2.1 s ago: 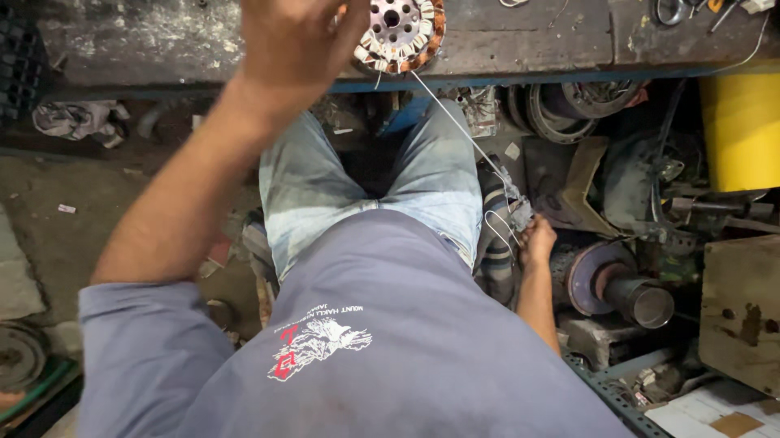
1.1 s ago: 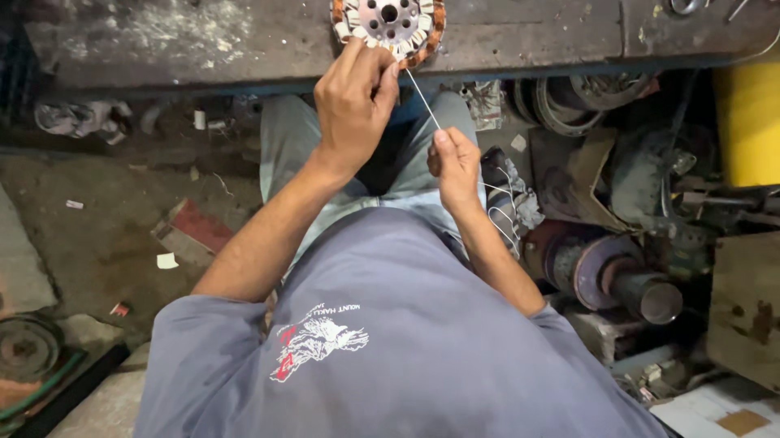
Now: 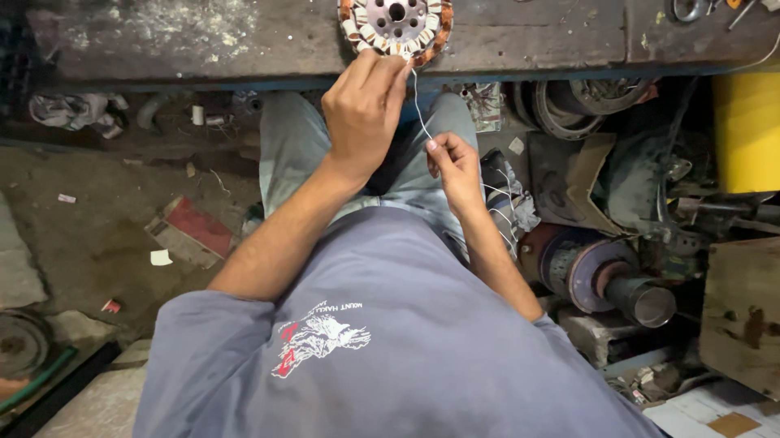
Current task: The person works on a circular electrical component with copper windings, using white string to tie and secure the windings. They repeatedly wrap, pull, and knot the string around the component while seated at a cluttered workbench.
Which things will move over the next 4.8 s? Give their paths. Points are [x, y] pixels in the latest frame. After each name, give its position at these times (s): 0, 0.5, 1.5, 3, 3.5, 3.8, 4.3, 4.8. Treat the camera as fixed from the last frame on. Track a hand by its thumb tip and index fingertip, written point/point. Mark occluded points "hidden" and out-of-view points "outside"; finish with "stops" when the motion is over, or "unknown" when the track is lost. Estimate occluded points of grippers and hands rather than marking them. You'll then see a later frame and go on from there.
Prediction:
white string: [423, 122] [431, 114] [431, 114] [415, 125] [407, 151] [423, 136] [426, 140] [429, 160]
left hand: [408, 67]/[402, 63] [414, 84]/[404, 67] [411, 71]/[408, 57] [393, 41]/[386, 46] [403, 71]/[413, 48] [408, 73]/[410, 53] [409, 70]/[409, 54] [438, 182]/[447, 141]
right hand: [431, 142]/[430, 152] [440, 138]/[437, 148] [437, 142]/[435, 151] [464, 193]/[458, 208] [442, 189]/[442, 208] [465, 178]/[466, 200] [475, 170]/[482, 194] [480, 199]/[466, 198]

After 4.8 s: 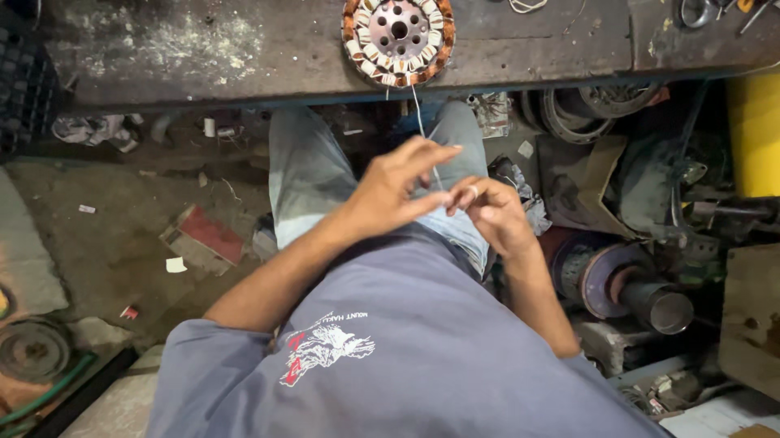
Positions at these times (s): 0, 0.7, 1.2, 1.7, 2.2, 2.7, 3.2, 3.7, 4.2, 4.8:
white string: [434, 170] [441, 185] [425, 139] [424, 171] [424, 197] [403, 145] [412, 171] [427, 161] [401, 122] [421, 135]
left hand: [443, 194]/[451, 153] [453, 202]/[454, 156] [335, 100]/[343, 108] [452, 188]/[450, 167] [347, 126]/[364, 108] [302, 106]/[304, 114] [409, 157]/[407, 164] [419, 167]/[417, 128] [336, 98]/[335, 94] [342, 108]/[339, 119]
right hand: [486, 209]/[472, 208] [462, 185]/[459, 189] [527, 200]/[525, 202] [472, 185]/[475, 184] [568, 190]/[555, 185] [507, 169]/[502, 175] [443, 160]/[440, 164] [454, 166]/[450, 166] [482, 139]/[478, 150] [493, 162]/[489, 163]

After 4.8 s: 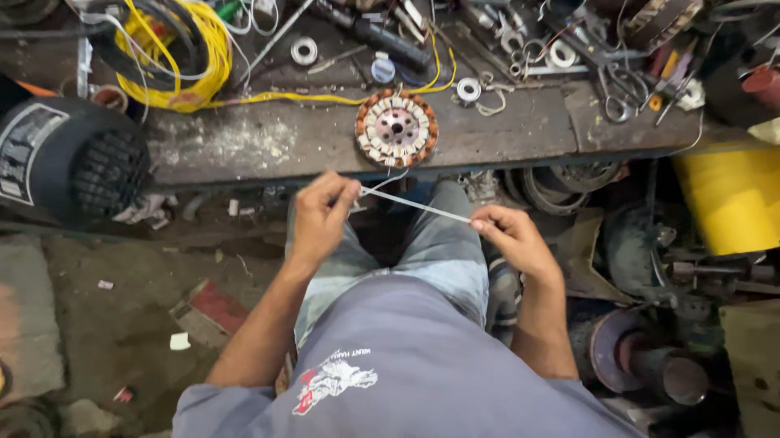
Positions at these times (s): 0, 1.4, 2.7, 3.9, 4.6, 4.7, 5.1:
white string: [414, 204] [439, 192] [434, 195] [417, 195] [417, 199] [418, 199] [415, 192]
left hand: [353, 186]/[349, 194] [426, 202]/[425, 193] [419, 223]/[412, 225] [412, 232]/[409, 238] stops
right hand: [474, 223]/[471, 225] [432, 179]/[438, 175] [454, 144]/[456, 141] [422, 133]/[429, 127] [417, 138]/[419, 130] [422, 132]/[426, 127] [416, 129]/[416, 124]

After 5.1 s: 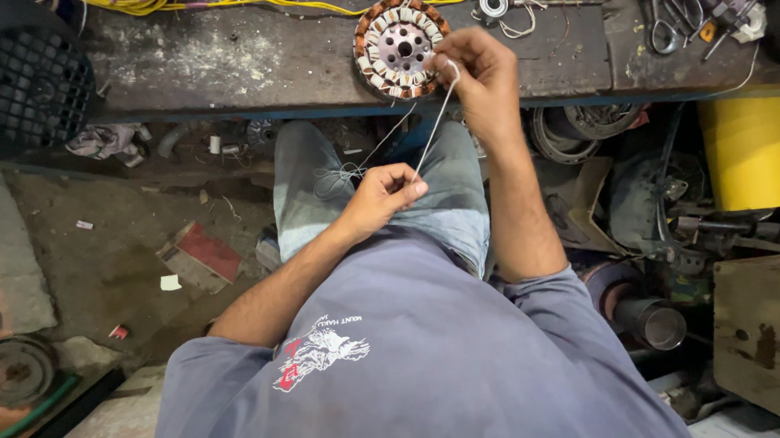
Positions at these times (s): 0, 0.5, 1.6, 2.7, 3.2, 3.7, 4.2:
white string: [431, 136] [404, 159] [423, 138] [432, 111] [436, 113] [426, 121] [423, 128]
thin copper wire needle: [431, 63] [416, 114] [445, 64] [423, 83] [424, 82] [420, 81] hidden
left hand: [423, 187]/[420, 193] [420, 183]/[416, 192] [417, 174]/[414, 185] [419, 111]/[404, 111] [426, 123]/[420, 131] [412, 122]/[410, 134] [406, 91]/[407, 102]
right hand: [438, 56]/[439, 50] [428, 91]/[423, 76] [434, 68]/[435, 59] [421, 77]/[425, 70] [428, 70]/[436, 73] [425, 76]/[425, 66] [431, 77]/[429, 71]

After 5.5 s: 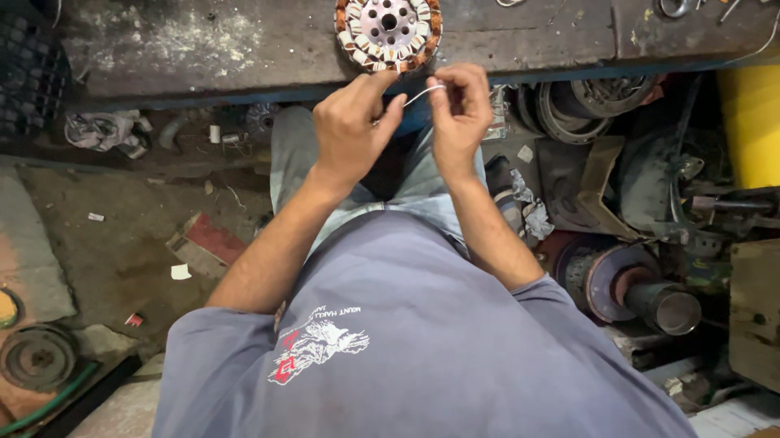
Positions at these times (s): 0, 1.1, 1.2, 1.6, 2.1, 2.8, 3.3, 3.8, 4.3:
white string: [418, 96] [387, 89] [387, 88] [393, 91] [406, 68] [404, 74] [415, 75] [432, 53] [444, 102]
thin copper wire needle: hidden [412, 89] [413, 86] [414, 97] [411, 121] [403, 104] [397, 120] [402, 81] hidden
left hand: [400, 95]/[392, 78] [409, 139]/[407, 129] [419, 143]/[416, 118] [413, 158]/[414, 155] [400, 87]/[408, 92] [396, 100]/[395, 106] [391, 97]/[396, 105] [397, 86]/[403, 102] [435, 176]/[411, 186]
right hand: [431, 83]/[439, 79] [421, 106]/[417, 96] [422, 103]/[419, 94] [419, 121]/[415, 111] [399, 131]/[401, 132] [407, 98]/[402, 90] [421, 91]/[419, 94] [475, 2]/[471, 15] [443, 14]/[441, 20]

